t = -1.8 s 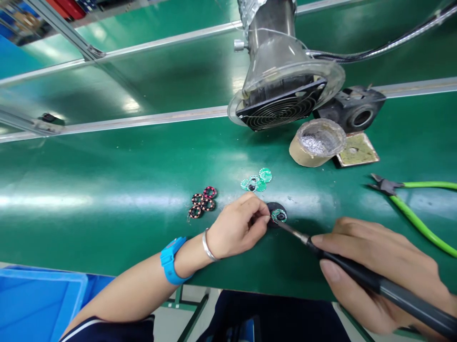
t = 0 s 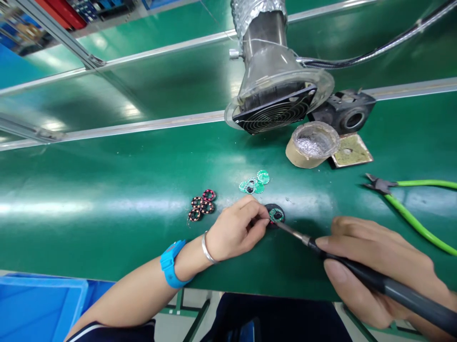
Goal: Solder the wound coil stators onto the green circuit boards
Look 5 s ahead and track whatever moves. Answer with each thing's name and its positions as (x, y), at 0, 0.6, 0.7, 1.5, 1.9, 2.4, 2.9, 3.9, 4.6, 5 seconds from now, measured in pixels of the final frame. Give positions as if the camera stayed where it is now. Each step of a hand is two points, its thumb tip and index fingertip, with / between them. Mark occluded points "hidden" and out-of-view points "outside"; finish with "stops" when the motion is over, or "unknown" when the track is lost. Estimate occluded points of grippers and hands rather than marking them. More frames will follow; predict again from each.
soldering iron: (361, 274) (353, 273) (352, 273) (352, 270) (327, 238) (311, 235) (312, 232) (308, 229) stops
right hand: (332, 255)/(317, 248) (322, 251)/(309, 249) (322, 252)/(309, 250) (325, 250)/(311, 247) (297, 216)/(286, 205) (284, 220)/(274, 210) (287, 217)/(275, 210) stops

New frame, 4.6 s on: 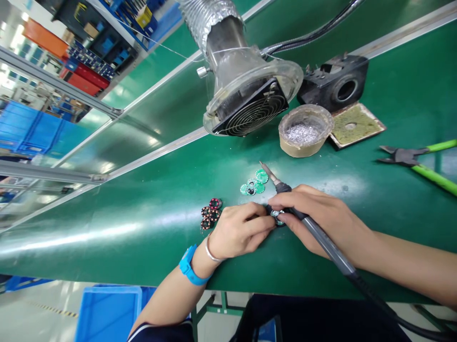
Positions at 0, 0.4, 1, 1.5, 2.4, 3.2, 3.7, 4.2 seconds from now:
soldering iron: (308, 223) (308, 223) (309, 223) (307, 222) (311, 221) (311, 226) (310, 238) (313, 247)
left hand: (269, 226)/(275, 226) (263, 220)/(271, 229) (268, 228)/(266, 216) (270, 224)/(267, 214) (265, 228)/(263, 218) (274, 219)/(269, 220) (274, 227)/(272, 229) (270, 224)/(269, 225)
right hand: (287, 213)/(272, 207) (287, 213)/(272, 208) (286, 214)/(272, 206) (286, 212)/(270, 205) (284, 214)/(271, 198) (283, 215)/(269, 205) (290, 222)/(264, 216) (291, 227)/(265, 222)

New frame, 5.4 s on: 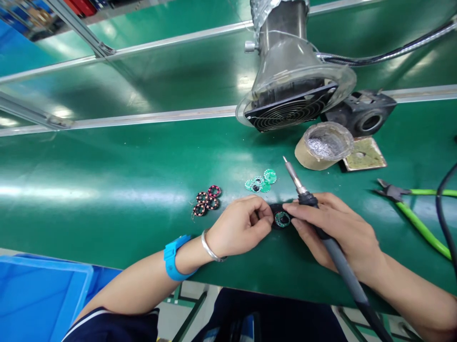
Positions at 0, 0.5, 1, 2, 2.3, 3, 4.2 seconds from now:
soldering iron: (328, 242) (318, 241) (369, 245) (365, 244) (369, 243) (346, 237) (315, 253)
left hand: (266, 222)/(269, 223) (265, 223)/(268, 225) (265, 223)/(269, 225) (265, 224)/(269, 225) (266, 225)/(269, 225) (287, 235)/(277, 212) (267, 220)/(267, 223)
right hand: (298, 220)/(287, 210) (293, 222)/(279, 211) (342, 239)/(330, 227) (330, 233)/(319, 229) (342, 235)/(333, 228) (305, 214)/(304, 210) (289, 229)/(278, 224)

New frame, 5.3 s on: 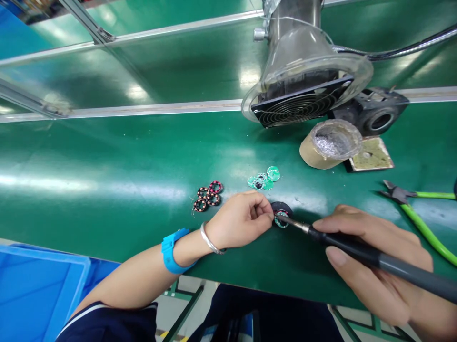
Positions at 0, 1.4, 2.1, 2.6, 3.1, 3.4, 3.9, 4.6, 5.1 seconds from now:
soldering iron: (366, 255) (337, 246) (325, 238) (323, 238) (324, 238) (323, 241) (335, 240) (322, 239) (325, 242)
round green circuit board with coil stator: (282, 219) (282, 219) (284, 216) (283, 216) (284, 217) (285, 217) (294, 219) (284, 220) (286, 221)
left hand: (268, 220)/(270, 221) (268, 219)/(269, 219) (270, 222)/(270, 224) (269, 223)/(270, 226) (269, 223)/(271, 226) (271, 222)/(272, 224) (276, 220)/(277, 213) (275, 221)/(273, 214) (290, 232)/(281, 232)
right hand: (334, 242)/(322, 233) (296, 224)/(295, 211) (297, 219)/(285, 206) (299, 220)/(286, 205) (295, 221)/(287, 204) (296, 223)/(287, 209) (301, 225)/(297, 208) (289, 227)/(283, 210) (303, 230)/(290, 210)

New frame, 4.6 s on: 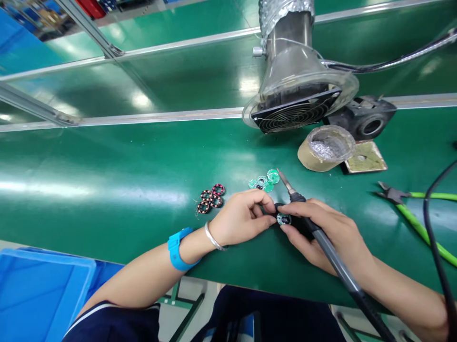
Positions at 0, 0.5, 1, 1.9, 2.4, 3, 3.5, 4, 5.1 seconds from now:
soldering iron: (320, 237) (323, 239) (322, 239) (320, 238) (321, 239) (320, 235) (320, 233) (315, 233) (311, 233)
round green circuit board with coil stator: (283, 219) (285, 221) (279, 254) stops
wound coil stator: hidden hidden hidden (257, 219) (265, 222) (286, 217) stops
left hand: (275, 221)/(273, 215) (290, 232)/(282, 231) (248, 238)/(252, 224) (268, 242)/(264, 211) (266, 227)/(271, 217) (286, 224)/(281, 221) (283, 226)/(286, 210) (272, 212)/(274, 217) (269, 215)/(272, 220)
right hand: (289, 227)/(283, 210) (303, 229)/(289, 210) (300, 226)/(286, 212) (300, 223)/(287, 211) (301, 222)/(289, 210) (305, 222)/(292, 210) (296, 223)/(291, 205) (289, 223)/(285, 213) (285, 223)/(284, 213)

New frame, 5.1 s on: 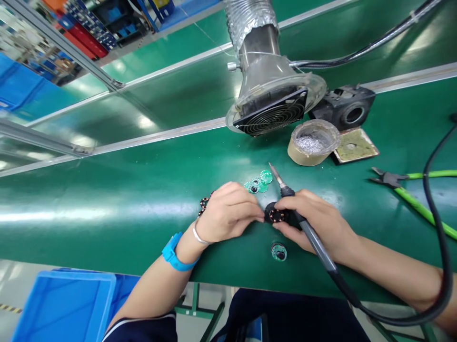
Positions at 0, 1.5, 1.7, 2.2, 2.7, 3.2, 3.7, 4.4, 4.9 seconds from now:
soldering iron: (306, 227) (315, 231) (307, 232) (312, 234) (312, 234) (312, 234) (318, 247) (304, 255) (308, 240)
round green circuit board: hidden (282, 215) (278, 216) (278, 217) (278, 219) (276, 217) (276, 218) (273, 216) (275, 219)
left hand: (262, 214)/(265, 219) (261, 207)/(266, 200) (264, 210)/(266, 211) (280, 225)/(269, 219) (274, 218)/(275, 219) (266, 209)/(269, 212) (269, 214)/(270, 216) (264, 215)/(266, 219) (268, 215)/(269, 216)
right hand: (281, 220)/(277, 211) (289, 220)/(278, 209) (286, 222)/(273, 211) (291, 223)/(276, 213) (289, 220)/(275, 212) (289, 220)/(274, 211) (293, 227)/(278, 220) (282, 235)/(268, 230) (281, 216)/(272, 212)

